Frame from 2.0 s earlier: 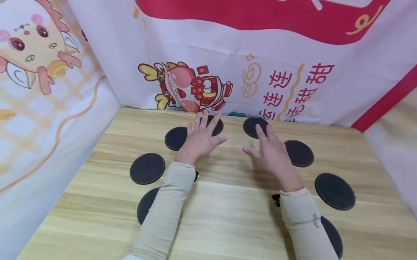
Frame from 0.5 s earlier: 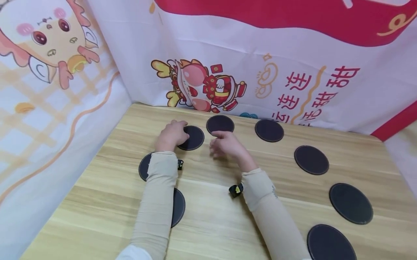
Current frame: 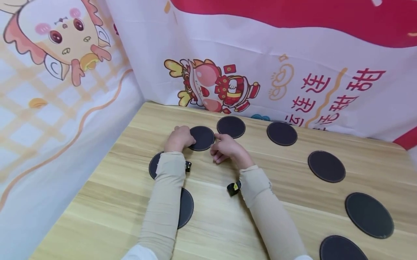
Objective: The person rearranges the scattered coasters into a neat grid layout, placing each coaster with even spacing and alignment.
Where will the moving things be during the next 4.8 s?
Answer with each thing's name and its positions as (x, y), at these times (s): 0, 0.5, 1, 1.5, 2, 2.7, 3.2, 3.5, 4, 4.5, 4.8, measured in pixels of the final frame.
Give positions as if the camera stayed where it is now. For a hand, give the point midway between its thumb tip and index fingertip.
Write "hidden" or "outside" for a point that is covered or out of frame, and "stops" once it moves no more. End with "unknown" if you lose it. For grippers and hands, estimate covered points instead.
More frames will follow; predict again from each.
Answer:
round black coaster: (201, 138) (205, 134) (212, 143) (214, 146) stops
round black coaster: (231, 127) (231, 127) (231, 127) (231, 127) (231, 127) (231, 127) (231, 127) (234, 126) (233, 125) (243, 118) (247, 122)
left hand: (188, 137) (193, 133) (201, 137) (203, 140) (205, 139) (204, 138) (214, 125) (221, 123) (220, 122) (227, 115) (233, 118)
right hand: (210, 139) (215, 134) (222, 143) (223, 147) (226, 145) (230, 145) (244, 131) (244, 126) (241, 124) (252, 117) (257, 120)

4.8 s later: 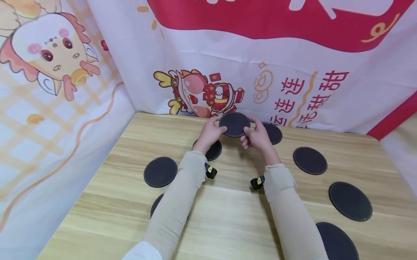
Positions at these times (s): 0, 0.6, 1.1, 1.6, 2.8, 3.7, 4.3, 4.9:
round black coaster: (235, 124) (239, 143) (239, 147) stops
left hand: (221, 122) (226, 140) (226, 146) (223, 149) (220, 147) (253, 139) (261, 135) (256, 133)
right hand: (243, 122) (248, 140) (247, 146) (246, 146) (246, 147) (269, 145) (283, 144) (278, 139)

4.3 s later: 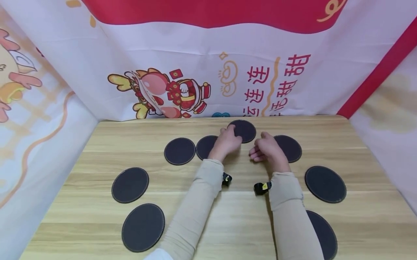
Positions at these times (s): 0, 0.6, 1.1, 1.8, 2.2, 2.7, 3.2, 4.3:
round black coaster: (242, 131) (242, 131) (244, 128) (246, 142) (245, 144) (245, 147) stops
left hand: (233, 130) (228, 128) (229, 128) (230, 142) (230, 142) (222, 139) (225, 145) (263, 146)
right hand: (256, 137) (251, 132) (253, 127) (254, 138) (254, 140) (254, 142) (251, 142) (292, 148)

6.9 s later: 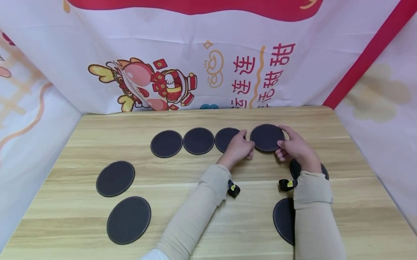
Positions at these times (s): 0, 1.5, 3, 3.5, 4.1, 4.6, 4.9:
round black coaster: (295, 222) (295, 222) (295, 224) (284, 211) (264, 190) (230, 176) (212, 169)
left hand: (246, 136) (248, 139) (267, 207) (261, 205) (242, 183) (211, 172) (194, 167)
right hand: (275, 133) (280, 135) (314, 218) (298, 214) (276, 190) (241, 174) (223, 167)

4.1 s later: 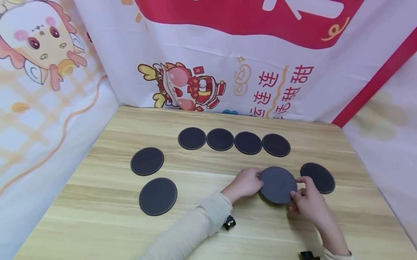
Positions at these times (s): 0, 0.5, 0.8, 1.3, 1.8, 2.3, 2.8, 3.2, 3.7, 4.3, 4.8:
round black coaster: (278, 185) (250, 169) (235, 162) (215, 156) (200, 160) (190, 165) (187, 168) stops
left hand: (259, 176) (233, 165) (219, 158) (199, 153) (186, 156) (175, 161) (172, 160) (172, 160) (170, 161) (169, 158) (150, 182)
right hand: (290, 185) (261, 167) (246, 160) (225, 154) (209, 158) (203, 163) (202, 166) (201, 166) (201, 167) (198, 169) (172, 204)

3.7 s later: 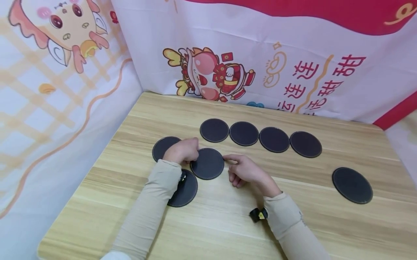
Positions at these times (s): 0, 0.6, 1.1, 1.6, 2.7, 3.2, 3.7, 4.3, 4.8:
round black coaster: (179, 188) (179, 188) (179, 187) (178, 188) (193, 172) (224, 154) (237, 146) (240, 152) (241, 161)
left hand: (192, 153) (191, 151) (171, 174) (166, 176) (176, 163) (208, 144) (222, 140) (225, 145) (226, 154)
right hand: (223, 162) (221, 164) (193, 200) (191, 199) (208, 168) (236, 152) (249, 144) (250, 149) (249, 157)

